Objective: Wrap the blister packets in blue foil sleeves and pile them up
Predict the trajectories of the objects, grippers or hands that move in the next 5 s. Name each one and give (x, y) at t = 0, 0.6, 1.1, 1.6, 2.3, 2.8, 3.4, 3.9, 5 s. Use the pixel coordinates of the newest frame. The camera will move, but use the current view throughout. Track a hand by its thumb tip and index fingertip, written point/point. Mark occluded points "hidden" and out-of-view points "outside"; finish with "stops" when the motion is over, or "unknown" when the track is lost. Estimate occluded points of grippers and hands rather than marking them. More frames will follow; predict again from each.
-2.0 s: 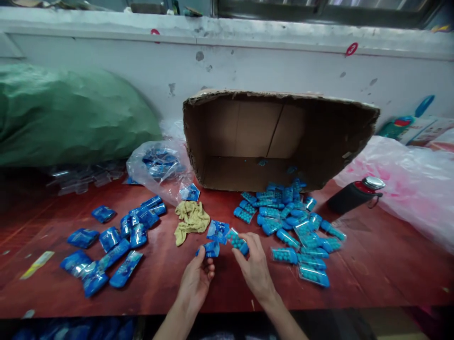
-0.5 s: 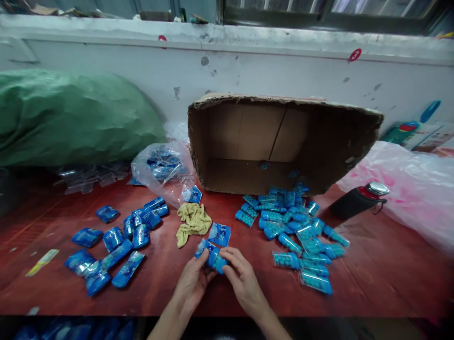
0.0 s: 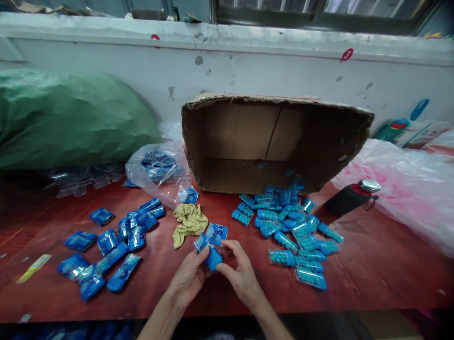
yellow cloth: (189, 222) (189, 222) (189, 222) (186, 220) (188, 233) stops
teal blister packet: (212, 257) (218, 263) (187, 257) hidden hidden hidden hidden hidden hidden
blue foil sleeve: (206, 249) (213, 257) (186, 255) (110, 234) stops
blue foil sleeve: hidden hidden hidden hidden (213, 234) (213, 234) (210, 244) (205, 253) (214, 254)
left hand: (211, 248)/(215, 246) (216, 258)/(221, 251) (179, 252)/(188, 248) (179, 241)/(175, 231) (210, 251)/(209, 247) (215, 242)/(212, 241) (214, 243)/(211, 247) (204, 244)/(204, 251) (215, 248)/(215, 252)
right hand: (219, 266)/(220, 244) (223, 271)/(216, 245) (212, 266)/(211, 247) (190, 230)/(189, 232) (222, 237)/(221, 234) (220, 243)/(217, 244) (220, 233)/(218, 243) (225, 233)/(226, 224) (218, 249)/(216, 256)

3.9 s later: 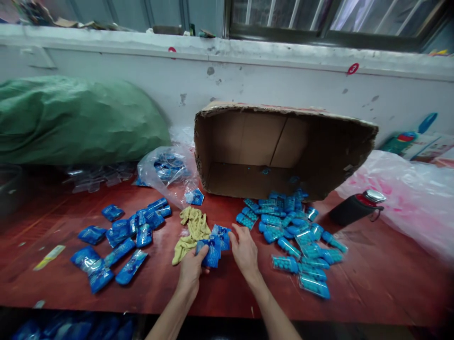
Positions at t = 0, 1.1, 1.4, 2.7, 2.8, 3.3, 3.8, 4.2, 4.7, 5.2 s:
teal blister packet: (285, 263) (285, 263) (285, 263) (285, 263) (285, 263) (285, 263) (285, 263) (282, 263) (248, 255) (240, 267)
blue foil sleeve: (209, 253) (218, 255) (219, 255) (218, 259) (221, 259) (226, 262) (227, 265) (222, 259) (222, 254) (220, 260)
left hand: (209, 244)/(208, 252) (219, 249)/(219, 253) (222, 248)/(219, 254) (217, 252)/(215, 262) (218, 252)/(216, 262) (222, 254)/(222, 260) (224, 257)/(222, 268) (221, 257)/(217, 262) (218, 253)/(217, 262) (218, 253)/(217, 262)
right hand: (229, 235)/(230, 226) (222, 250)/(220, 257) (225, 251)/(223, 259) (263, 256)/(260, 247) (253, 257)/(249, 247) (234, 269)/(231, 252) (229, 262)/(226, 253) (285, 267)/(276, 251) (248, 265)/(246, 249) (242, 279)/(235, 256)

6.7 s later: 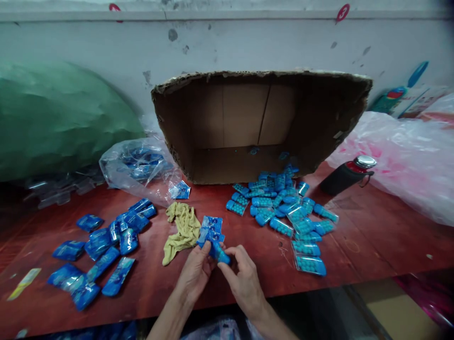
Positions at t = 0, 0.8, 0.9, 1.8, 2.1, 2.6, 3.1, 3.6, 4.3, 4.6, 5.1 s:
teal blister packet: (220, 253) (219, 254) (218, 254) (217, 257) (221, 256) (227, 251) (227, 249) (219, 257) (221, 261) stops
blue foil sleeve: (211, 246) (213, 244) (212, 244) (209, 249) (208, 252) (212, 244) (212, 242) (205, 249) (211, 254) (211, 255) (214, 257)
left hand: (212, 241)/(215, 240) (213, 244)/(216, 244) (211, 242)/(214, 242) (213, 249)/(214, 246) (214, 248)/(214, 249) (197, 249)/(190, 233) (191, 239)/(184, 228) (211, 247)/(213, 245) (216, 256)/(221, 247) (217, 257)/(223, 249) (220, 256)/(225, 254)
right hand: (223, 264)/(222, 257) (220, 266)/(221, 258) (220, 265)/(220, 258) (224, 261)/(225, 250) (227, 252)/(228, 248) (235, 247)/(235, 242) (233, 250)/(234, 243) (224, 260)/(225, 251) (226, 270)/(226, 238) (227, 273)/(225, 242) (226, 271)/(224, 246)

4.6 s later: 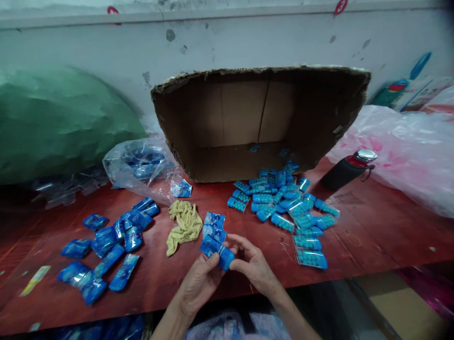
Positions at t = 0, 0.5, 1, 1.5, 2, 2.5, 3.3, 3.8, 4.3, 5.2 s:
blue foil sleeve: (214, 248) (216, 250) (217, 252) (217, 250) (217, 252) (213, 255) (215, 251) (145, 240) stops
left hand: (219, 252)/(225, 244) (222, 250)/(227, 249) (224, 254)/(228, 250) (225, 253)/(225, 250) (221, 252)/(224, 248) (221, 251)/(220, 248) (217, 254)/(220, 252) (140, 251)/(138, 244) (180, 247)/(177, 231) (195, 236)/(189, 225)
right hand: (229, 267)/(227, 238) (228, 265)/(226, 241) (230, 258)/(225, 246) (226, 260)/(222, 252) (224, 263)/(226, 263) (225, 268)/(225, 252) (221, 268)/(220, 259) (205, 254)/(202, 244) (185, 244)/(179, 245) (221, 233)/(220, 235)

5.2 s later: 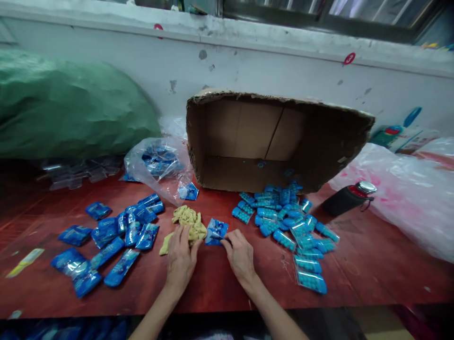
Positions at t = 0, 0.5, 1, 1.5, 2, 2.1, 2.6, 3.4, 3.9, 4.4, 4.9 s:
teal blister packet: (311, 281) (311, 281) (311, 281) (311, 281) (297, 275) (278, 263) (244, 250) (228, 271) (228, 272) (227, 272) (224, 277)
blue foil sleeve: (215, 236) (216, 253) (227, 258) (227, 254) (223, 255) (223, 256) (213, 260) (210, 266) (207, 265) (207, 267) (210, 269)
left hand: (199, 239)/(194, 227) (214, 252)/(214, 248) (228, 249)/(226, 254) (228, 249)/(228, 252) (223, 253)/(221, 256) (221, 254)/(221, 257) (207, 256)/(209, 265) (204, 258)/(206, 265) (203, 260)/(205, 264) (203, 261)/(205, 269) (208, 264)/(210, 265)
right hand: (225, 239)/(223, 242) (218, 258)/(218, 245) (230, 252)/(230, 258) (231, 248)/(235, 262) (293, 264)/(303, 257) (276, 254)/(286, 247) (247, 258)/(245, 245) (236, 281)/(229, 265) (236, 281)/(228, 267) (237, 282)/(227, 266) (227, 286)/(223, 270)

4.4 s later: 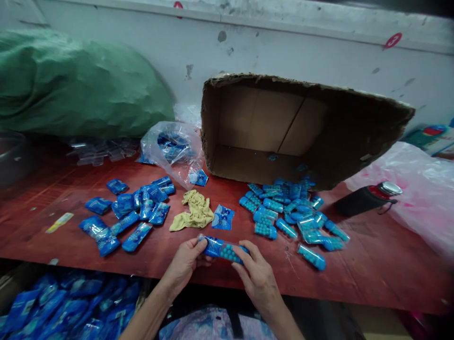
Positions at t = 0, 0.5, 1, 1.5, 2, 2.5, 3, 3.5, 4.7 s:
teal blister packet: (231, 253) (227, 258) (224, 260) (225, 265) (223, 262) (220, 256) (216, 254) hidden hidden
blue foil sleeve: (213, 246) (215, 248) (217, 250) (220, 257) (218, 256) (215, 252) (211, 250) (145, 237) hidden
blue foil sleeve: hidden hidden hidden hidden hidden hidden hidden (226, 214) (218, 219)
left hand: (210, 240)/(210, 248) (214, 244)/(215, 246) (217, 246)/(223, 241) (221, 254)/(227, 248) (220, 250)/(227, 251) (219, 250)/(227, 252) (218, 254)/(222, 251) (169, 225)/(174, 220) (171, 222)/(171, 213)
right hand: (240, 263)/(232, 248) (230, 266)/(228, 251) (226, 271)/(230, 236) (226, 293)/(222, 239) (226, 273)/(222, 242) (222, 265)/(220, 244) (223, 255)/(217, 243) (205, 222)/(204, 215) (224, 219)/(223, 224)

